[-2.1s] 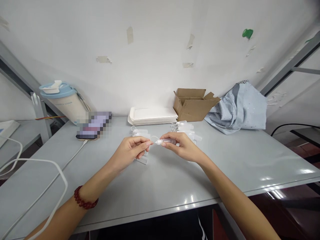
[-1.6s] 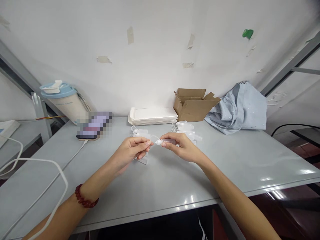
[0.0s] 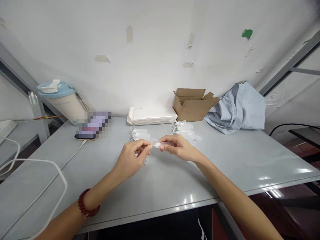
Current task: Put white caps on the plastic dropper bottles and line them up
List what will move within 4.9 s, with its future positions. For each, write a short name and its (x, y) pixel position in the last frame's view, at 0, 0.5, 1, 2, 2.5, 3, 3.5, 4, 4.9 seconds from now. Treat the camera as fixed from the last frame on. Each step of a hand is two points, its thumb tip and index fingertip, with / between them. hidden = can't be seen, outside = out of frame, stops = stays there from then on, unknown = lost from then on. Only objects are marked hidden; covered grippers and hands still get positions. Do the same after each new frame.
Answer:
small clear dropper bottle with white cap: hidden (185, 157) (185, 157) (185, 157) (185, 157) (185, 157) (185, 157) (184, 156) (164, 142)
left hand: (152, 147)/(152, 152) (151, 147)/(152, 151) (151, 148)/(152, 153) (152, 146)/(151, 150) (151, 142)/(150, 142) (144, 138)/(142, 133) (142, 137)/(140, 130) (143, 139)/(143, 133) (151, 142)/(151, 142)
right hand: (160, 146)/(157, 148) (162, 149)/(158, 147) (161, 150)/(158, 149) (159, 147)/(156, 147) (158, 145)/(155, 144) (161, 142)/(159, 139) (164, 146)/(166, 141) (181, 157)/(185, 155) (164, 141)/(161, 142)

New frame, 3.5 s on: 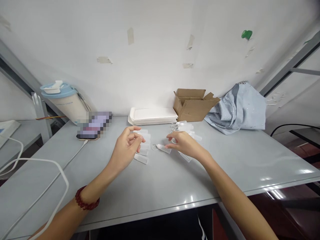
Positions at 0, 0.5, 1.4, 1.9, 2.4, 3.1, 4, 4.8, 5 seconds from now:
small clear dropper bottle with white cap: (186, 157) (184, 156) (165, 141) (166, 138) (165, 141) (163, 144) stops
left hand: (143, 137)/(141, 130) (144, 139)/(144, 133) (152, 142)/(151, 142) (152, 143)/(152, 149) (151, 140)/(150, 151) (151, 141)/(151, 151) (153, 145)/(153, 152) (154, 145)/(155, 146) (154, 145)/(154, 149)
right hand: (165, 146)/(166, 141) (181, 157)/(185, 155) (165, 141)/(162, 142) (166, 138)/(164, 139) (162, 142)/(162, 142) (161, 145)/(161, 144) stops

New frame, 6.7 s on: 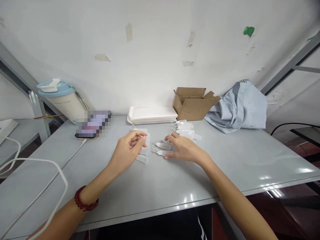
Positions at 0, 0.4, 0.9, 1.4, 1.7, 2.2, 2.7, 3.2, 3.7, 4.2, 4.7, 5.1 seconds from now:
small clear dropper bottle with white cap: (163, 145) (161, 142) (160, 134) stops
small clear dropper bottle with white cap: (163, 153) (162, 148) (161, 138) stops
small clear dropper bottle with white cap: hidden hidden hidden (182, 130) (181, 132) (180, 131) (166, 140) (165, 144) (164, 144) (164, 144) (163, 146) (162, 148)
left hand: (147, 138)/(147, 137) (147, 137)/(147, 137) (147, 138)/(147, 138) (146, 138)/(147, 138) (147, 138)/(147, 139) (148, 139)/(149, 141) (149, 139)/(150, 136) (149, 140)/(150, 144) (152, 143)/(153, 148) (153, 143)/(153, 148) (153, 145)/(153, 152) (156, 148)/(154, 155)
right hand: (166, 157)/(166, 142) (163, 151)/(161, 141) (162, 141)/(161, 133) (180, 131)/(176, 127) (182, 134)/(176, 131) (177, 130)/(174, 127) (163, 139)/(159, 141) (162, 143)/(157, 145) (161, 143)/(156, 146) (162, 144)/(157, 147) (160, 146)/(156, 149) (161, 149)/(160, 151)

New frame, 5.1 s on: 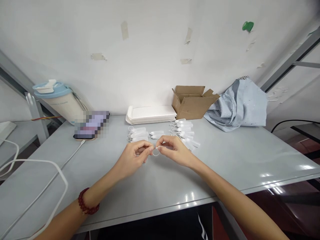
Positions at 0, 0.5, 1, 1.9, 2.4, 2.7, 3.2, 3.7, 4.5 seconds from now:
small clear dropper bottle with white cap: (161, 147) (160, 149) (160, 138) (159, 143) (161, 140) (161, 141) (160, 146) (162, 142) (163, 139)
left hand: (154, 148)/(153, 155) (155, 151)/(156, 157) (146, 140)/(147, 146) (150, 146)/(149, 153) (146, 139)/(147, 149) (149, 143)/(149, 151) (150, 150)/(149, 157) (149, 143)/(149, 150) (145, 137)/(145, 136)
right hand: (159, 149)/(158, 151) (160, 151)/(160, 150) (161, 140)/(158, 139) (161, 142)/(157, 144) (164, 140)/(158, 140) (162, 140)/(158, 143) (162, 145)/(157, 147) (165, 141)/(159, 142) (162, 139)/(161, 142)

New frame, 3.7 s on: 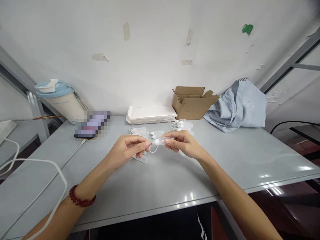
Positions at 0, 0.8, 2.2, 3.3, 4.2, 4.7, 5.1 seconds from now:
small clear dropper bottle with white cap: hidden hidden (181, 149) (166, 147) (163, 149) stops
left hand: (150, 142)/(150, 150) (145, 137)/(146, 135) (145, 137)/(146, 137) (149, 139)/(150, 143) (152, 143)/(150, 150) stops
right hand: (165, 140)/(160, 142) (163, 139)/(161, 142) (174, 142)/(184, 145) (163, 149)/(164, 147) (160, 151)/(162, 149) stops

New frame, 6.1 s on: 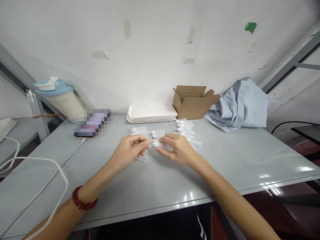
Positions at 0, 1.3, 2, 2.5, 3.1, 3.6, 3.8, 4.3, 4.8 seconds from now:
small clear dropper bottle with white cap: (162, 145) (158, 142) (158, 141) (157, 140) (160, 146) (158, 142) stops
left hand: (151, 142)/(149, 148) (148, 140)/(146, 148) (149, 139)/(147, 147) (150, 140)/(147, 147) (142, 131)/(144, 138) (145, 133)/(148, 139) (145, 133)/(148, 139) (145, 134)/(148, 140) (146, 136)/(149, 144)
right hand: (158, 149)/(160, 146) (158, 147)/(159, 144) (158, 144)/(159, 141) (158, 144)/(159, 140) (161, 148)/(162, 144) (163, 142)/(159, 142) (164, 141)/(161, 141) (179, 138)/(181, 142) (180, 145)/(184, 144)

